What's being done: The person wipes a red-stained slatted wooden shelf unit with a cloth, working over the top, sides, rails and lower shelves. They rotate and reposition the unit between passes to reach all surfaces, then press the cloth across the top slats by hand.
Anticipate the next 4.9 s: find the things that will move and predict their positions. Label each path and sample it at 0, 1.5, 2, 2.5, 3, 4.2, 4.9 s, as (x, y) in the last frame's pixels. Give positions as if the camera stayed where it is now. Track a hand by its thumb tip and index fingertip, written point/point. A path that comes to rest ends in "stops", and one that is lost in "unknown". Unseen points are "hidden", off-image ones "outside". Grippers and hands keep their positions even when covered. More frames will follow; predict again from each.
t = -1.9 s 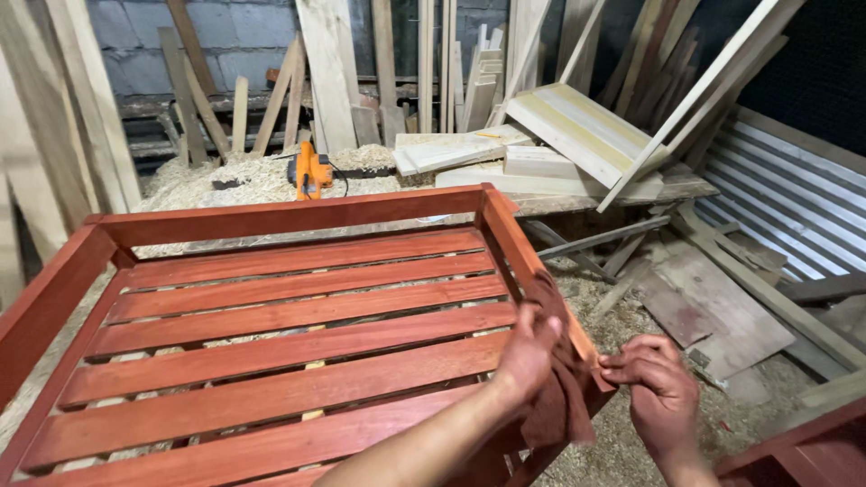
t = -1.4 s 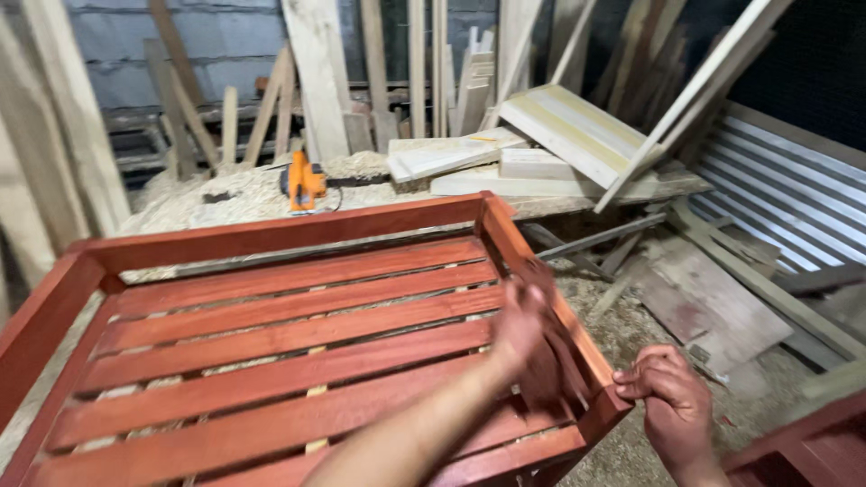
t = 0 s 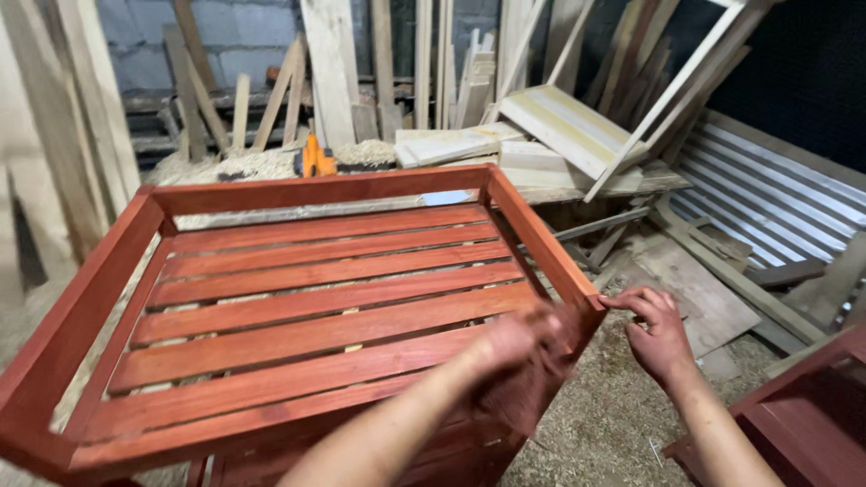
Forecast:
reddish-brown stained cloth: (528, 379) (455, 180) (457, 222) (533, 344) (594, 319) (489, 265) (496, 313)
left hand: (552, 325)/(547, 315) (468, 144)/(458, 145) (476, 190)/(473, 193) (555, 297)/(562, 283) (587, 274)/(574, 257) (488, 245)/(467, 247) (510, 322)/(478, 331)
right hand: (634, 330)/(607, 299) (594, 290)/(580, 267) (611, 289)/(599, 266) (613, 305)/(594, 285) (609, 306)/(593, 292) (490, 247)/(474, 252) (467, 267)/(458, 276)

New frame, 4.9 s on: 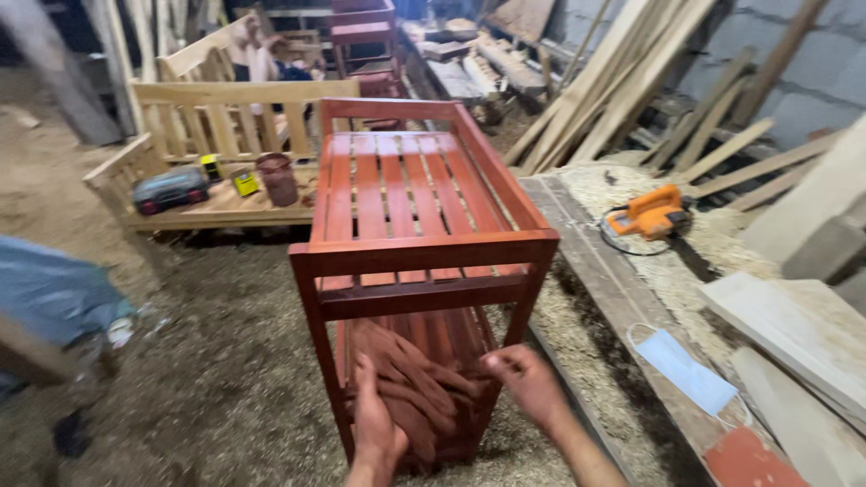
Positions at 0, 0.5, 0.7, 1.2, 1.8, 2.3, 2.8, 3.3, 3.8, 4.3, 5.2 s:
reddish-brown stained cloth: (413, 386) (300, 289) (303, 274) (385, 260) (513, 256) (320, 270) (432, 260) (538, 262) (500, 331) (490, 305) (499, 343)
left hand: (360, 359)/(374, 344) (305, 283)/(268, 285) (302, 267)/(260, 263) (414, 263)/(376, 260) (535, 297)/(527, 255) (340, 290)/(320, 267) (454, 268)/(426, 261) (557, 302)/(551, 255) (520, 357)/(504, 319) (506, 334)/(496, 300) (510, 384)/(512, 340)
right hand: (492, 364)/(489, 363) (541, 314)/(541, 306) (552, 302)/(547, 279) (544, 291)/(545, 276) (525, 260)/(543, 247) (521, 265)/(553, 253) (556, 270)/(573, 261) (581, 290)/(584, 286) (580, 308)/(583, 307) (572, 316)/(574, 314) (564, 355)/(566, 355)

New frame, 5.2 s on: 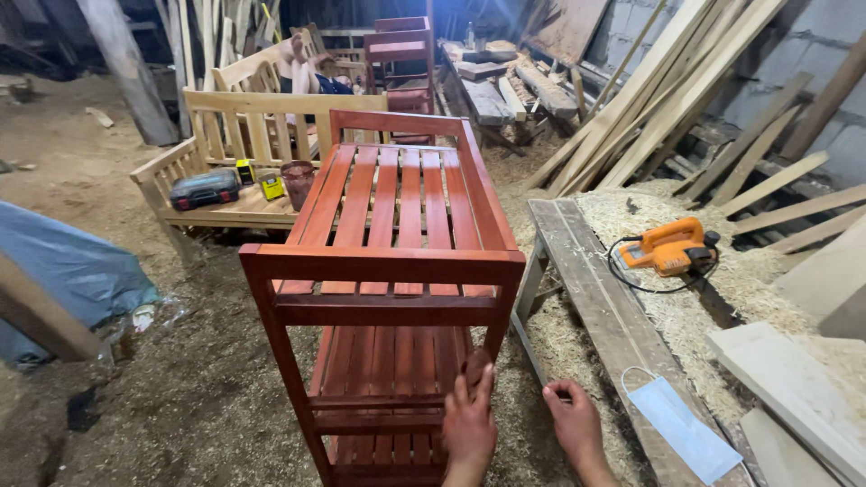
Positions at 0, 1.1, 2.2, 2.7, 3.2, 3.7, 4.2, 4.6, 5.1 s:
reddish-brown stained cloth: (476, 368) (431, 335) (400, 331) (480, 330) (287, 343) (293, 399) (274, 384) (279, 315) (289, 368)
left hand: (485, 414)/(489, 367) (442, 362)/(442, 336) (433, 343)/(408, 321) (470, 361)/(486, 323) (303, 366)/(283, 334) (298, 432)/(290, 398) (287, 407)/(267, 382) (293, 342)/(278, 306) (301, 383)/(290, 359)
right hand: (545, 390)/(549, 390) (476, 366)/(474, 350) (513, 396)/(497, 381) (539, 380)/(532, 364) (528, 395)/(528, 372) (503, 445)/(509, 416) (486, 455)/(489, 421) (430, 424)/(432, 396) (376, 413)/(373, 387)

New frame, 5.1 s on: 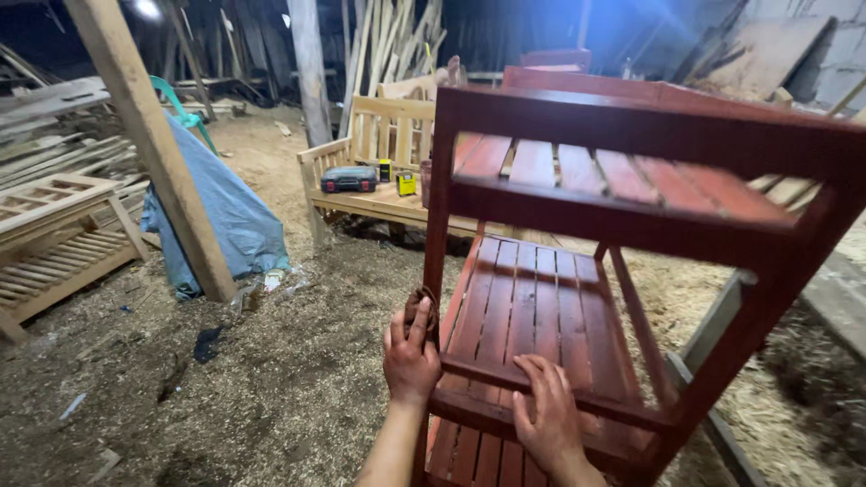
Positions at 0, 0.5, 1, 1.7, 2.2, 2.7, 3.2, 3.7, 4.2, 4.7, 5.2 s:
reddish-brown stained cloth: (421, 311) (416, 395) (411, 463) outside outside (441, 485) (419, 374) (424, 266) (454, 38) (636, 25) (850, 74)
left hand: (428, 334)/(426, 298) (422, 415)/(419, 390) (421, 486)/(412, 458) outside outside (416, 458)/(410, 449) (431, 383)/(417, 360) (445, 293)/(440, 268) (480, 49)/(478, 30) (660, 39)/(660, 19) outside
right hand: (517, 392)/(519, 356) (491, 469)/(490, 443) outside outside outside outside (517, 440)/(509, 418) (516, 345)/(515, 315) (577, 256)/(580, 205) (768, 318)/(791, 274) outside

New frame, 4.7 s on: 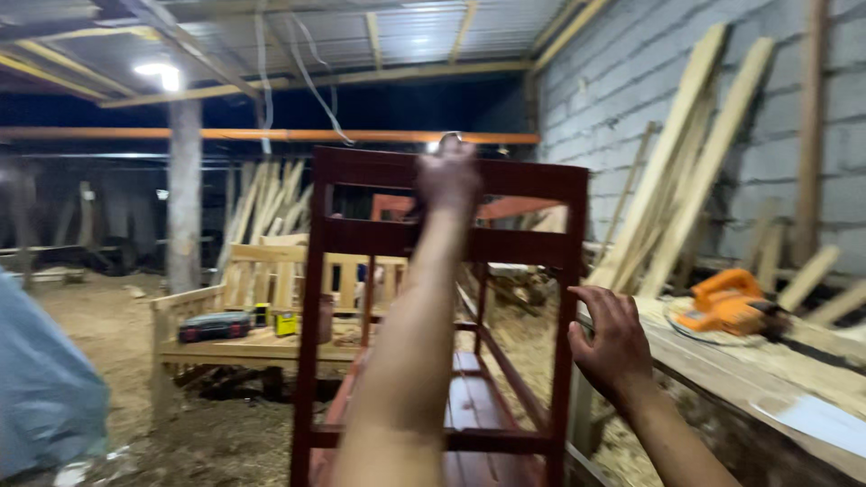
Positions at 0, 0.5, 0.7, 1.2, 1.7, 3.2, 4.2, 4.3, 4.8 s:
reddish-brown stained cloth: (447, 152) (561, 175) (559, 218) (554, 417) (552, 297) outside outside outside outside
left hand: (461, 158)/(460, 150) (590, 184)/(586, 171) (581, 240)/(583, 210) (567, 466)/(561, 413) (575, 322)/(559, 274) outside outside outside outside
right hand: (575, 325)/(575, 287) (697, 366)/(697, 328) (671, 373)/(670, 336) (644, 418)/(639, 384) (667, 441)/(660, 408) outside outside outside outside

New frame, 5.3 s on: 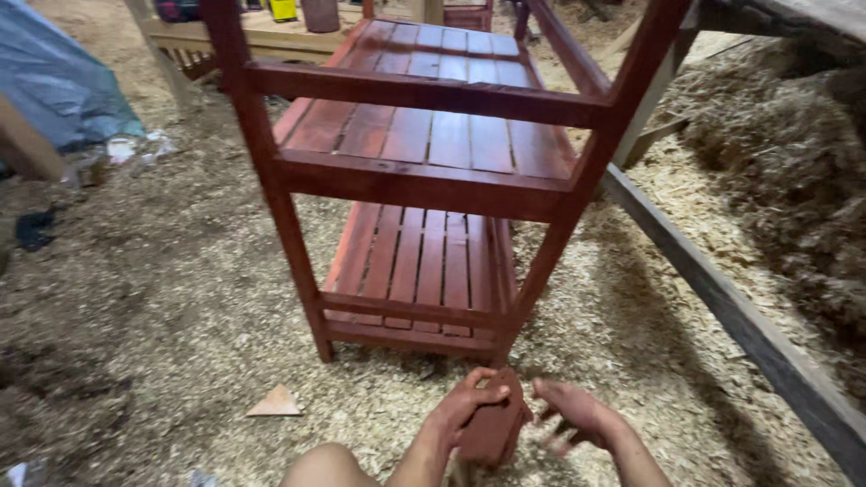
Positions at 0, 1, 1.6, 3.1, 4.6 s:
reddish-brown stained cloth: (492, 422) (371, 294) (428, 304) (386, 166) (549, 165)
left hand: (509, 388)/(506, 374) (397, 325)/(381, 292) (429, 327)/(430, 314) (422, 180)/(389, 161) (565, 200)/(570, 181)
right hand: (534, 397)/(533, 407) (513, 361)/(513, 347) (545, 373)/(541, 359) (602, 329)/(591, 321) (577, 294)/(564, 282)

